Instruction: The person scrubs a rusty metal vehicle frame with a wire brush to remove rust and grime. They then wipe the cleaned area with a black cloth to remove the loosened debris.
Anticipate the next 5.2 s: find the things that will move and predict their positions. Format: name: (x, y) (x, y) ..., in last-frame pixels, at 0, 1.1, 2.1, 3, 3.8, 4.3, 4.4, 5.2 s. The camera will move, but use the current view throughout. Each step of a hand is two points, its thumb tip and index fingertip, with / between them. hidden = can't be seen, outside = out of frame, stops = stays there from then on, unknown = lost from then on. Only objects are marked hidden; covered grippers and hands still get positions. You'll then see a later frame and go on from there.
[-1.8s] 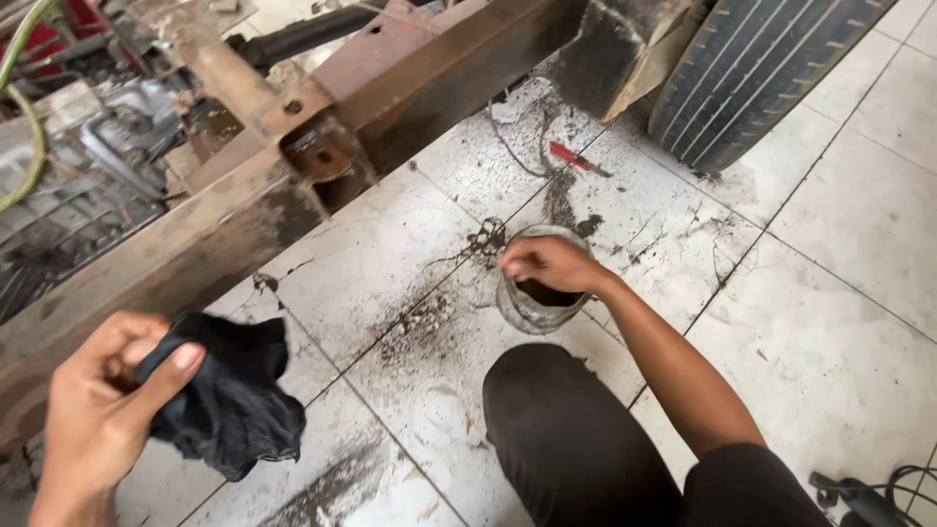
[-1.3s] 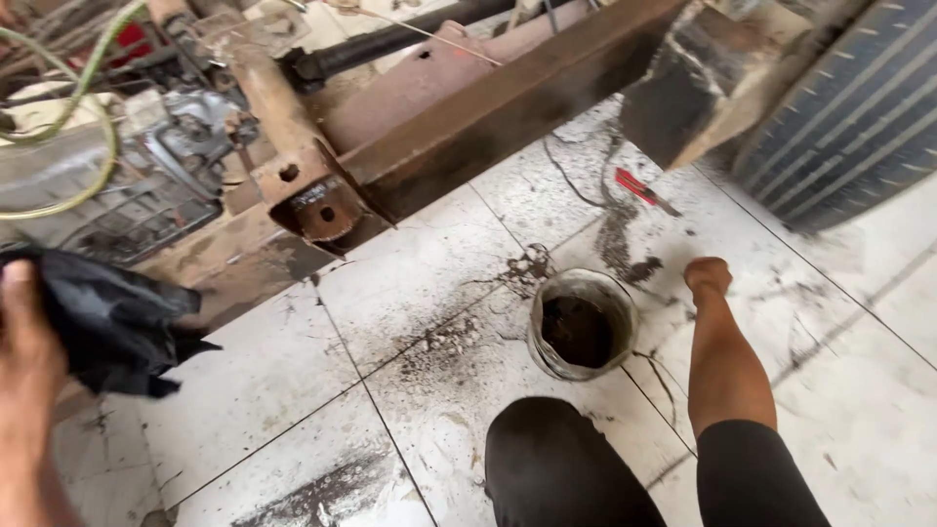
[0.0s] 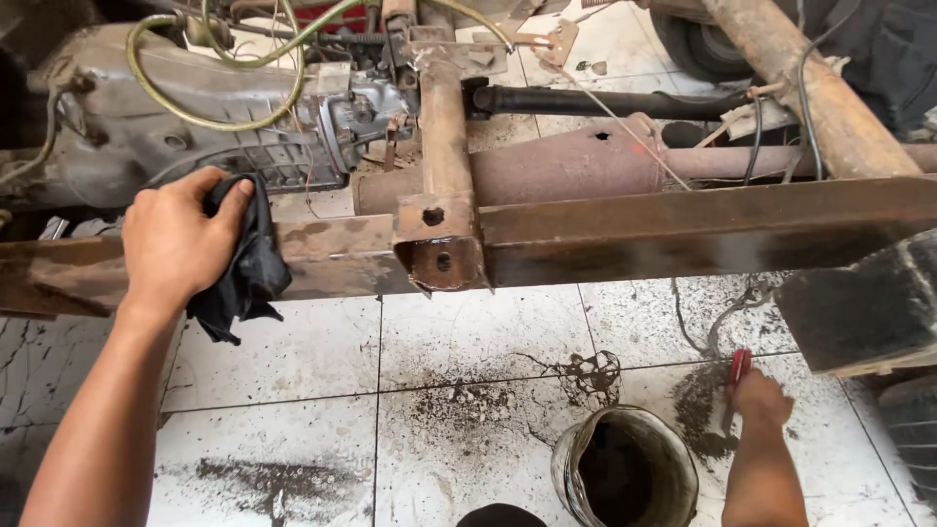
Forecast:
large black cloth: (246, 263) (258, 220) (269, 243) (259, 238) (336, 332) (134, 258) (66, 261) (231, 222)
small black cloth strip: hidden hidden hidden hidden (220, 388) (285, 378) (282, 367) (283, 368)
red utility knife: (736, 376) (858, 177) (629, 36) hidden hidden hidden hidden hidden
left hand: (253, 183)/(235, 181) (218, 153)/(201, 157) (239, 183)/(230, 190) (220, 171)/(225, 171) (278, 346)/(294, 337) (306, 332)/(304, 331) (293, 333)/(291, 332) (293, 340)/(288, 338)
right hand: (729, 385)/(745, 385) outside (714, 24)/(710, 12) outside (357, 264)/(342, 275) (148, 310)/(159, 243) (99, 301)/(76, 234) (242, 264)/(232, 192)

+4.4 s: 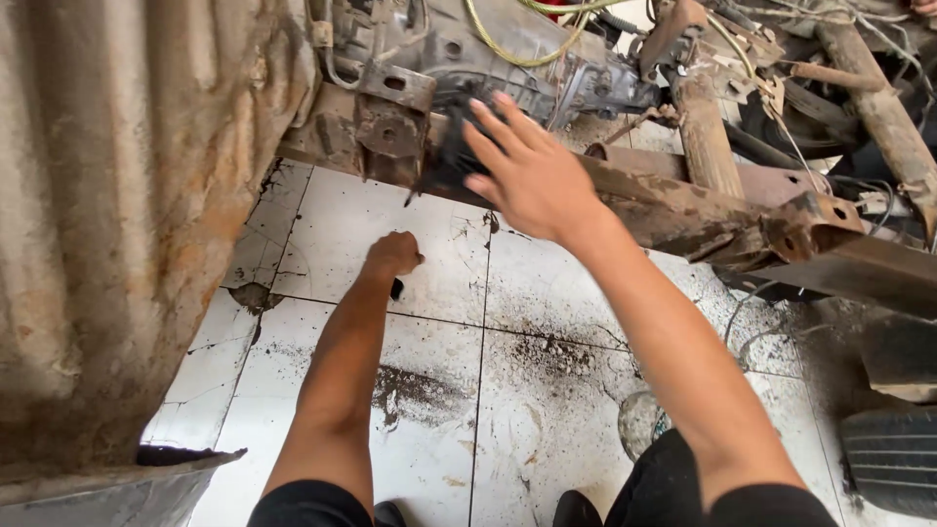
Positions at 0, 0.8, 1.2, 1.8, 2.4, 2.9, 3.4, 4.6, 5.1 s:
large black cloth: (457, 143) (606, 170) (555, 182) (612, 182) (639, 242) (517, 170) (496, 147) (467, 158) (511, 286)
small black cloth strip: (397, 288) (391, 290) (389, 290) (409, 300) (397, 288) (396, 288) (394, 289) (403, 288) (444, 317)
left hand: (421, 262)/(411, 260) (412, 268)/(401, 265) (420, 270)/(411, 267) (437, 272)/(429, 266) (429, 267)/(421, 263) (423, 264)/(412, 258) (422, 265)/(412, 260) (431, 263)/(424, 254) (488, 283)/(487, 264)
right hand: (469, 186)/(474, 126) (581, 201)/(637, 151) (562, 219)/(610, 156) (556, 223)/(553, 189) (643, 230)/(597, 216) (496, 194)/(474, 169) (462, 202)/(442, 176) (428, 170)/(433, 145) (519, 273)/(511, 261)

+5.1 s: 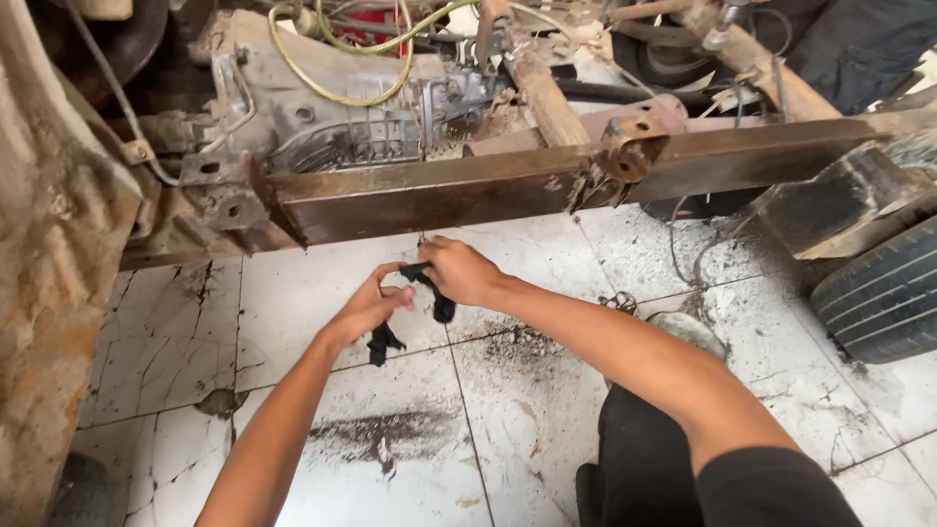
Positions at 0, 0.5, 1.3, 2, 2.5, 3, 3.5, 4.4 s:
large black cloth: (430, 288) (432, 231) (238, 234) (262, 237) (273, 236) (276, 233) (278, 224) (223, 227)
small black cloth strip: (384, 343) (442, 289) (482, 295) (496, 316) (490, 316) (493, 317) (488, 320) (485, 324)
left hand: (409, 295)/(405, 278) (435, 227)/(434, 230) (260, 199)/(220, 221) (285, 224)/(243, 228) (284, 258)/(253, 235) (266, 259)/(261, 228) (269, 250)/(257, 214) (238, 233)/(182, 222)
right hand: (433, 274)/(421, 266) (469, 252)/(453, 243) (483, 304)/(476, 302) (504, 318)/(492, 315) (501, 327)/(486, 321) (502, 324)/(486, 320) (494, 327)/(477, 327) (495, 330)/(476, 327)

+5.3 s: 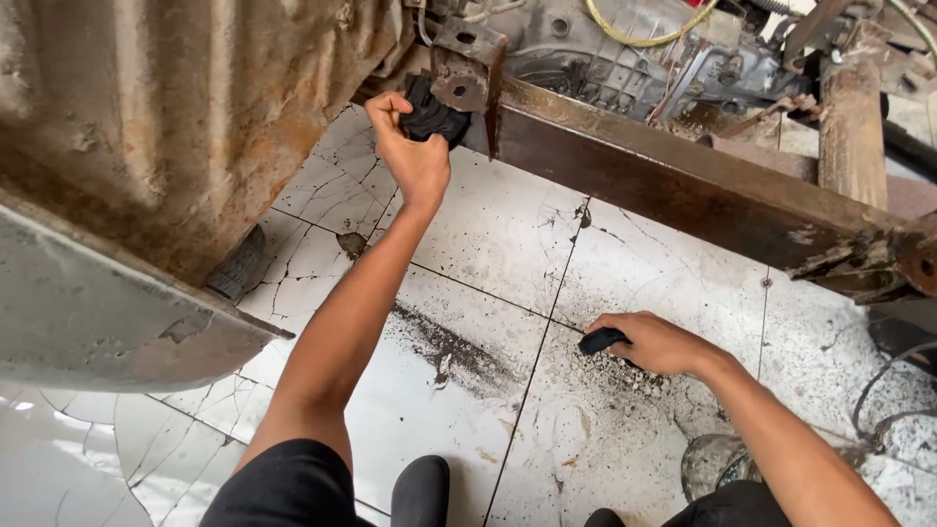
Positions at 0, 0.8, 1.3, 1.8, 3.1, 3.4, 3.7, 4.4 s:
large black cloth: (432, 114) (407, 86) (421, 128) (418, 149) (410, 124) (373, 129) (382, 120) (350, 117)
left hand: (433, 124)/(404, 108) (406, 143)/(414, 96) (428, 183)/(415, 139) (424, 157)/(399, 137) (412, 138)/(392, 114) (378, 127)/(376, 127) (394, 113)/(410, 105) (371, 100)/(364, 113)

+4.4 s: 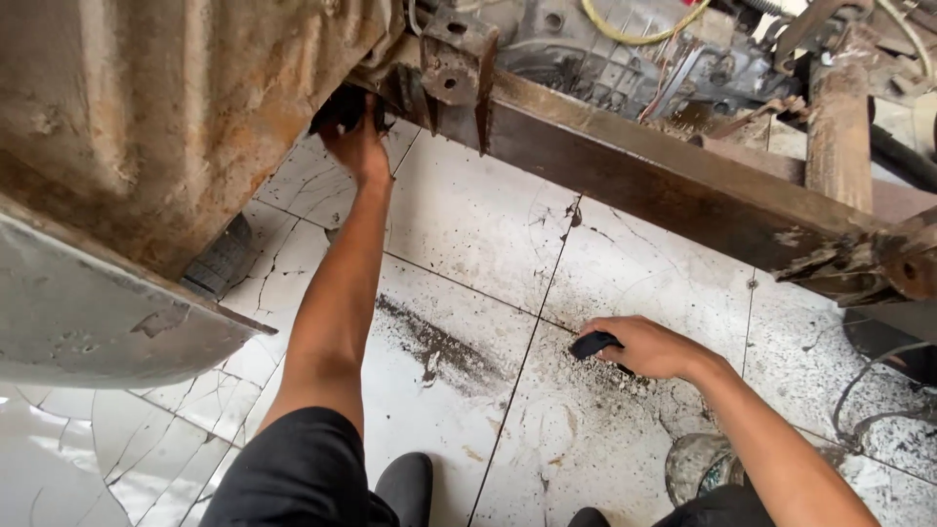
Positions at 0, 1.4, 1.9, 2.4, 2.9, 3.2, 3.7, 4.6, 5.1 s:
large black cloth: (346, 110) (370, 117) (354, 103) (342, 99) (335, 114) (335, 79) (336, 87) (318, 76) (335, 102)
left hand: (368, 93)/(361, 106) (357, 105)/(347, 105) (366, 104)/(357, 91) (337, 79)/(321, 83) (333, 98)/(323, 96) (316, 66)/(336, 73) (353, 80)/(292, 94) (297, 62)/(317, 70) (354, 89)/(319, 96)

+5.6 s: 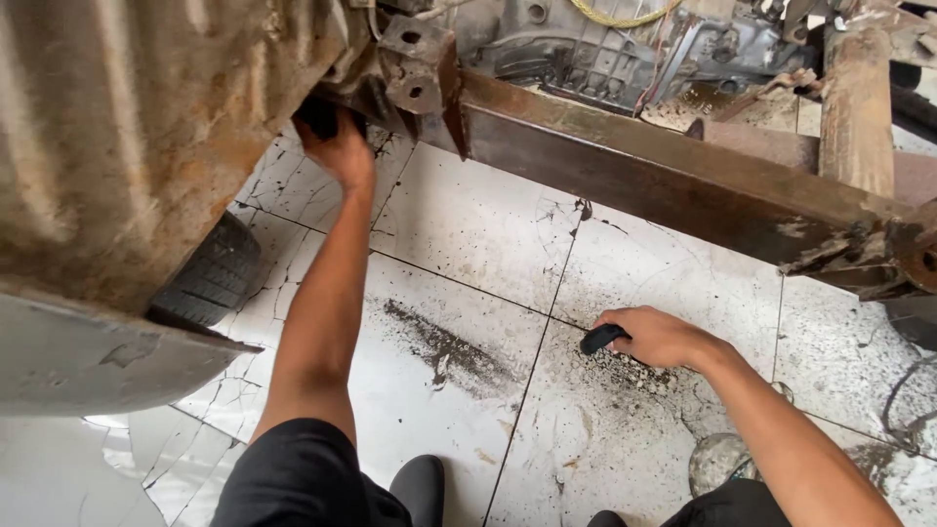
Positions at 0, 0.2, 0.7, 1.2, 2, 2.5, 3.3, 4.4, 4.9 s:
large black cloth: (324, 116) (341, 140) (312, 99) (318, 93) (358, 114) (372, 143) (346, 74) (435, 238) (429, 230)
small black cloth strip: (602, 338) (593, 335) (591, 338) (593, 336) (593, 336) (587, 329) (578, 333) (533, 83) (453, 114)
left hand: (336, 101)/(326, 104) (355, 117)/(339, 126) (326, 96)/(308, 97) (329, 88)/(319, 92) (352, 96)/(359, 94) (383, 124)/(376, 126) (383, 41)/(378, 32) (423, 251)/(435, 231) (423, 239)/(428, 226)
right hand: (612, 348)/(595, 333) (602, 344)/(587, 330) (602, 347)/(585, 333) (603, 348)/(588, 338) (602, 347)/(586, 332) (595, 343)/(583, 335) (589, 345)/(582, 338) (555, 83)/(573, 61) (485, 110)/(478, 67)

